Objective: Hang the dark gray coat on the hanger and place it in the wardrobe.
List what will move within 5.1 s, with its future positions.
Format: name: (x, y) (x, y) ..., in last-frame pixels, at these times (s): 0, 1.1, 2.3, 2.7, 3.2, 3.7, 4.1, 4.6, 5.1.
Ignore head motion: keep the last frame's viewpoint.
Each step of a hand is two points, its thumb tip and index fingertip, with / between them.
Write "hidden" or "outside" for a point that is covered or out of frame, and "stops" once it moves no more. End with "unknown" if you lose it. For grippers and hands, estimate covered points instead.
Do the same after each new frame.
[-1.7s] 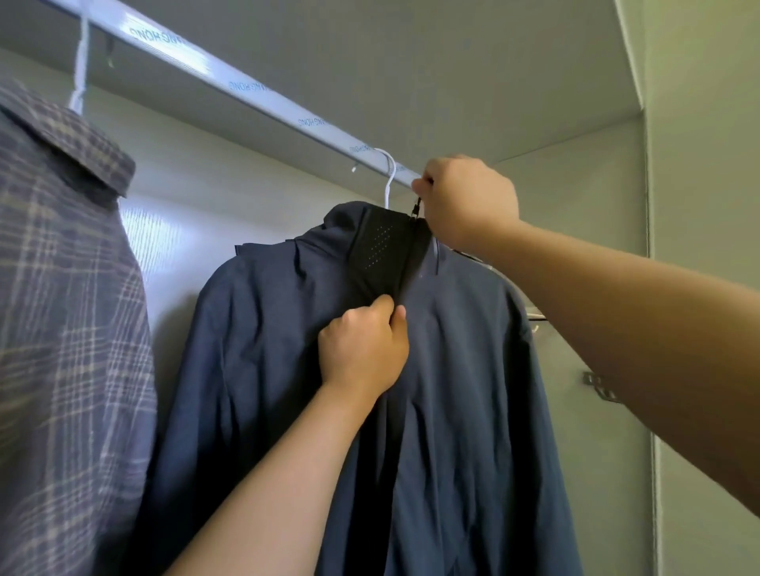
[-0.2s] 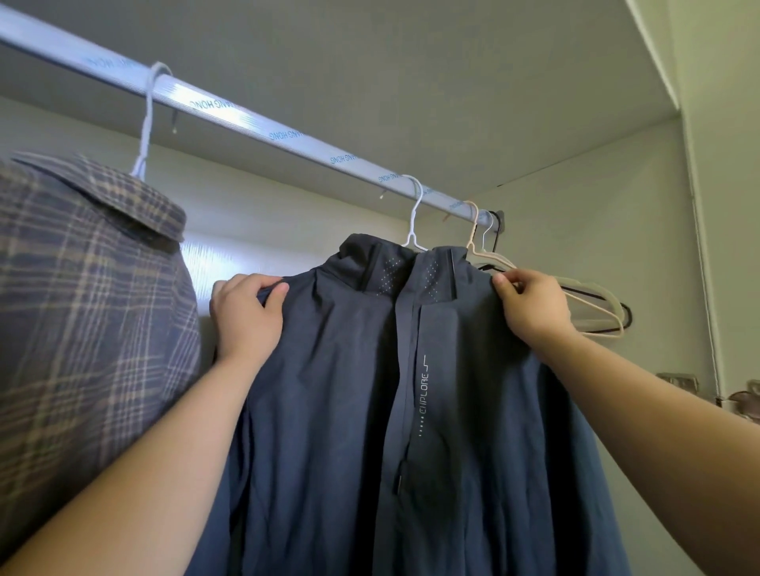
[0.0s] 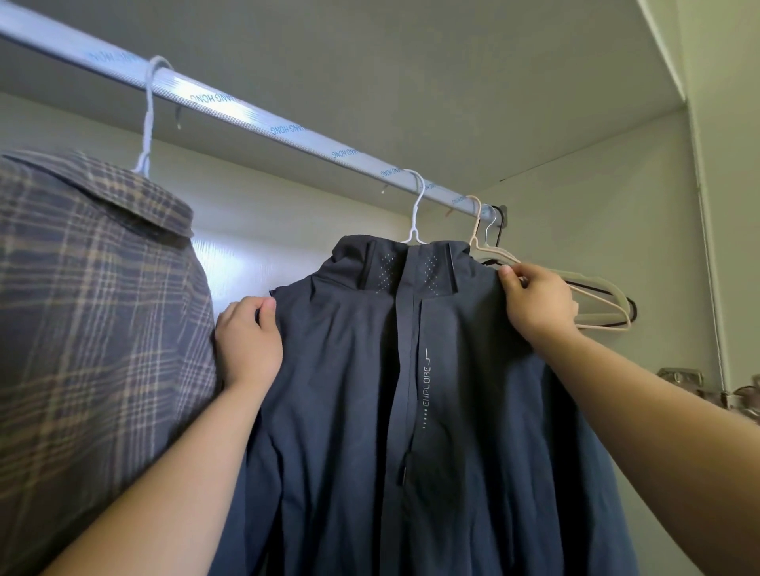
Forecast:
dark gray coat: (410, 422) (411, 426) (414, 425) (416, 420) (412, 410) (402, 418) (408, 417) (442, 404) (473, 425)
white wire hanger: (414, 238) (415, 237) (417, 237) (418, 237) (415, 238) (415, 238) (411, 238) (396, 243) (380, 256)
left hand: (263, 302)/(269, 310) (268, 288)/(271, 290) (255, 303)/(274, 290) (283, 278)/(297, 280) (314, 261)/(327, 265) (297, 258)/(306, 267) (318, 242)/(320, 272) (319, 263)/(316, 284) (317, 272)/(306, 290)
right hand: (506, 263)/(499, 275) (538, 295)/(552, 309) (574, 305)/(562, 305) (551, 289)/(547, 279) (477, 261)/(479, 278) (502, 270)/(502, 295) (496, 273)/(494, 293) (505, 272)/(496, 292) (475, 282)/(469, 298)

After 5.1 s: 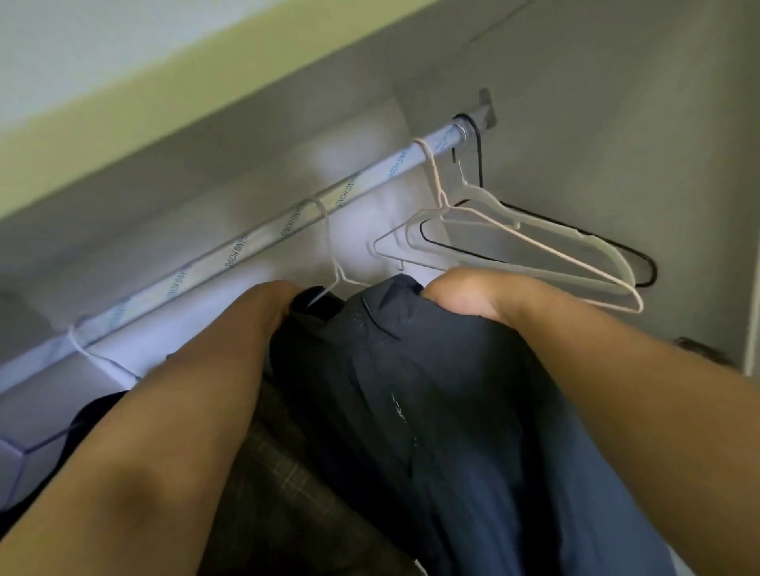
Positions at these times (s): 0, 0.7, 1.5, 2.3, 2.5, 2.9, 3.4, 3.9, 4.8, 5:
dark gray coat: (439, 433) (413, 411) (377, 453) (338, 446) (340, 438) (341, 454) (355, 511) outside outside (176, 469)
white wire hanger: (341, 278) (338, 281) (326, 282) (311, 285) (318, 284) (315, 286) (321, 294) (248, 338) (135, 339) (170, 359)
left hand: (302, 303)/(307, 310) (334, 288)/(333, 304) (286, 299)/(288, 306) unknown
right hand: (426, 302)/(426, 316) (430, 298)/(413, 299) (416, 266)/(396, 272) (382, 245)/(395, 249) (390, 293)/(423, 299) (428, 356)/(432, 323) (414, 391)/(435, 396) (300, 505)/(302, 504) (273, 457)/(297, 522) (420, 412)/(417, 445)

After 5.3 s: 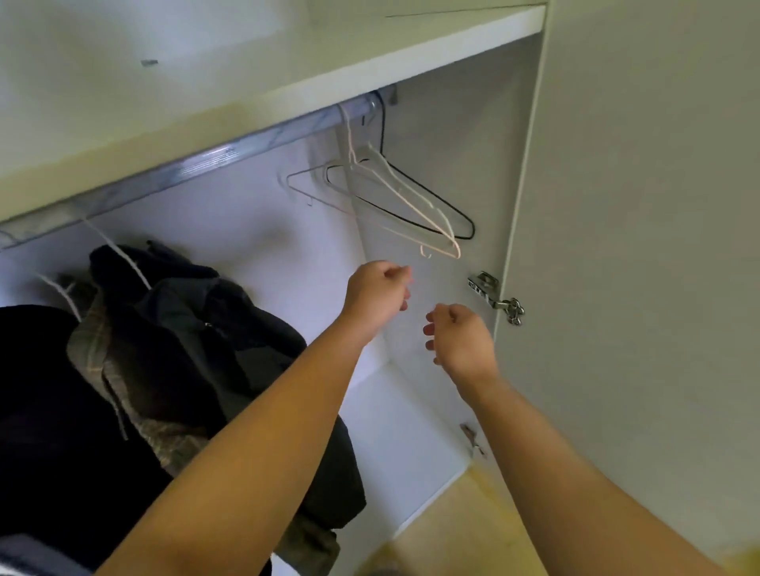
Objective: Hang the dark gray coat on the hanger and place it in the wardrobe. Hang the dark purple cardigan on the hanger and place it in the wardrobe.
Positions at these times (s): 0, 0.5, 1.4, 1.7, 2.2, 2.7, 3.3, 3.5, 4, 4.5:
pale pink wire hanger: (374, 200) (374, 200) (368, 194) (353, 186) (392, 294) (538, 498) outside hidden hidden hidden
left hand: (404, 270)/(409, 282) (409, 195)/(399, 215) (412, 191)/(412, 193) (404, 188)/(406, 187) (414, 268)/(420, 267) (538, 450)/(532, 464) outside outside unknown
right hand: (441, 308)/(426, 321) (460, 272)/(453, 291) (446, 239)/(467, 215) (439, 230)/(469, 201) (459, 257)/(468, 282) (574, 436)/(587, 480) unknown

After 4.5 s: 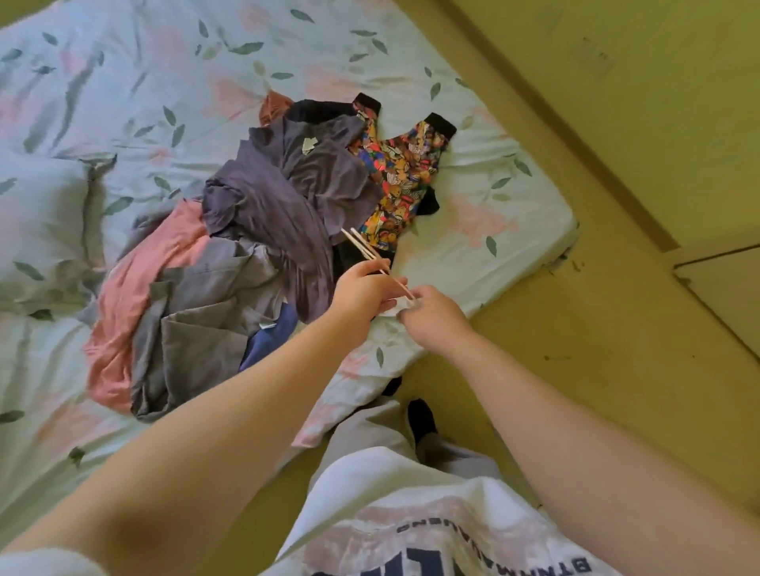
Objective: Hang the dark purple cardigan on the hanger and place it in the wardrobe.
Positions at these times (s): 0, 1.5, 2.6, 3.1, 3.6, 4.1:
pale pink wire hanger: (386, 276) (383, 310) (619, 269) outside outside outside
dark purple cardigan: (291, 196) (291, 196) (451, 224) (520, 184) (518, 215) (479, 221)
left hand: (395, 287)/(389, 265) (317, 294)/(326, 290) unknown
right hand: (402, 309)/(400, 303) (382, 306)/(374, 308) (581, 206)/(607, 214) outside outside outside

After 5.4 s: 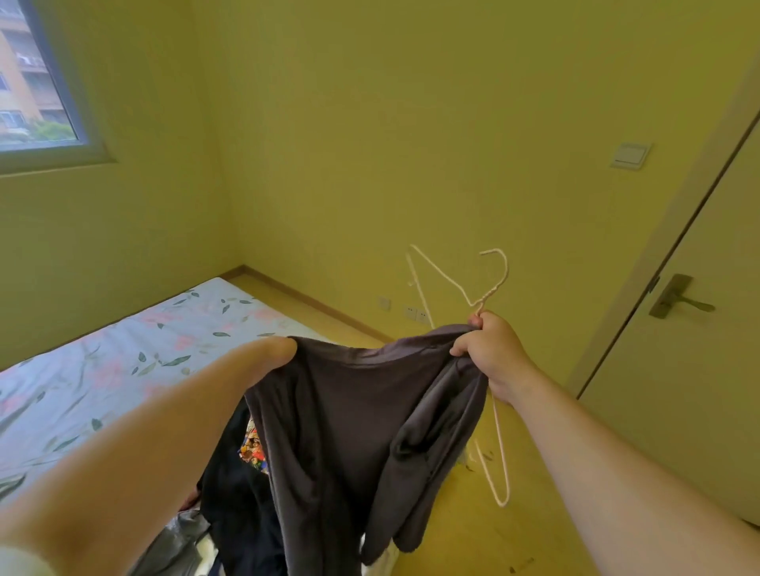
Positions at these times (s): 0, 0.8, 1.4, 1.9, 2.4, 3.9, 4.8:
pale pink wire hanger: (463, 350) (391, 378) (393, 341) (365, 300) (350, 340) (433, 308) (449, 294)
dark purple cardigan: (362, 433) (379, 452) (382, 430) (362, 427) (371, 406) (442, 401) (421, 381)
left hand: (288, 344)/(278, 352) (319, 336)/(326, 341) (400, 317)/(380, 348) (340, 253)/(331, 294) (347, 280)/(329, 307) (360, 282)/(366, 274) (395, 274)/(395, 262)
right hand: (452, 349)/(473, 330) (418, 401)/(416, 385) (406, 348)/(393, 328) (403, 361)/(400, 374) (448, 308)/(444, 324) (481, 294)/(478, 306) (500, 287)/(496, 300)

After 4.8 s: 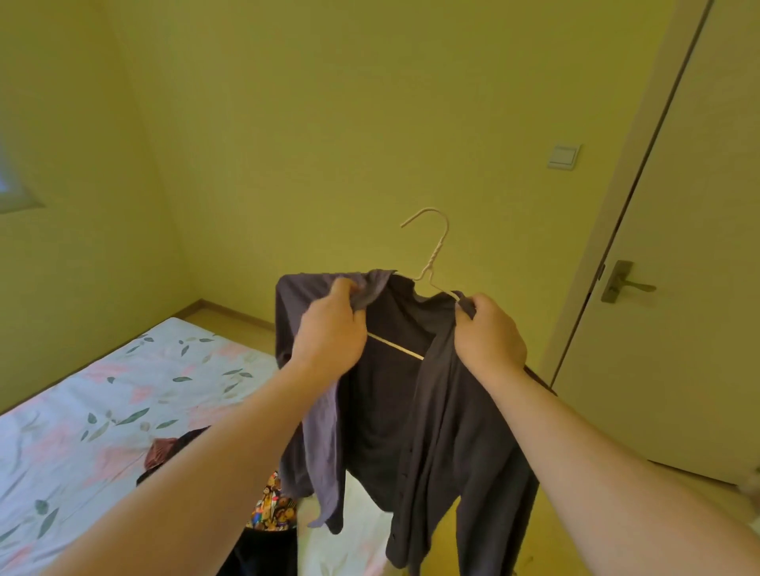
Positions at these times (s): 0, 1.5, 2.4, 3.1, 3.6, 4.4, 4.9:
pale pink wire hanger: (413, 315) (428, 309) (433, 312) (436, 313) (434, 305) (458, 308) (470, 315)
dark purple cardigan: (398, 404) (426, 413) (430, 406) (436, 399) (426, 396) (461, 401) (456, 396)
left hand: (356, 302)/(355, 290) (333, 307)/(340, 301) (369, 297)/(385, 302) (413, 286)/(415, 285) (426, 270)/(421, 280) (409, 291)/(404, 300) (438, 284)/(434, 295)
right hand: (462, 301)/(460, 314) (457, 283)/(462, 303) (453, 288)/(462, 309) (452, 286)/(455, 305) (476, 292)/(477, 308) (494, 279)/(486, 293) (497, 295)/(502, 308)

